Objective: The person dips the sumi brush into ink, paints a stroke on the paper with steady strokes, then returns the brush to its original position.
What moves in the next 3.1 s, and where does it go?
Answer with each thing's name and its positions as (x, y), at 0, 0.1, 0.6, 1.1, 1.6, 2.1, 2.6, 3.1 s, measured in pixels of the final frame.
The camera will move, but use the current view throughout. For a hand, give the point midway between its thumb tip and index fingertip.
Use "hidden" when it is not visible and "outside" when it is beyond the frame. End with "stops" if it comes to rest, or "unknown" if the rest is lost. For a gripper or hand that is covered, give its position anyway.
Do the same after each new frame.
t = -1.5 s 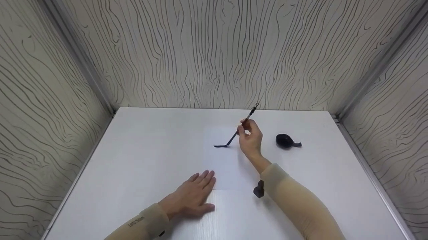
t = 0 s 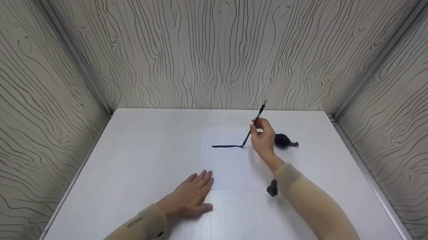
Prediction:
black sumi brush: (254, 124) (255, 123) (267, 118) (287, 116) (292, 125) (284, 143) (288, 152) (291, 155)
right hand: (257, 129) (258, 128) (269, 122) (289, 122) (294, 130) (288, 148) (293, 159) (296, 162)

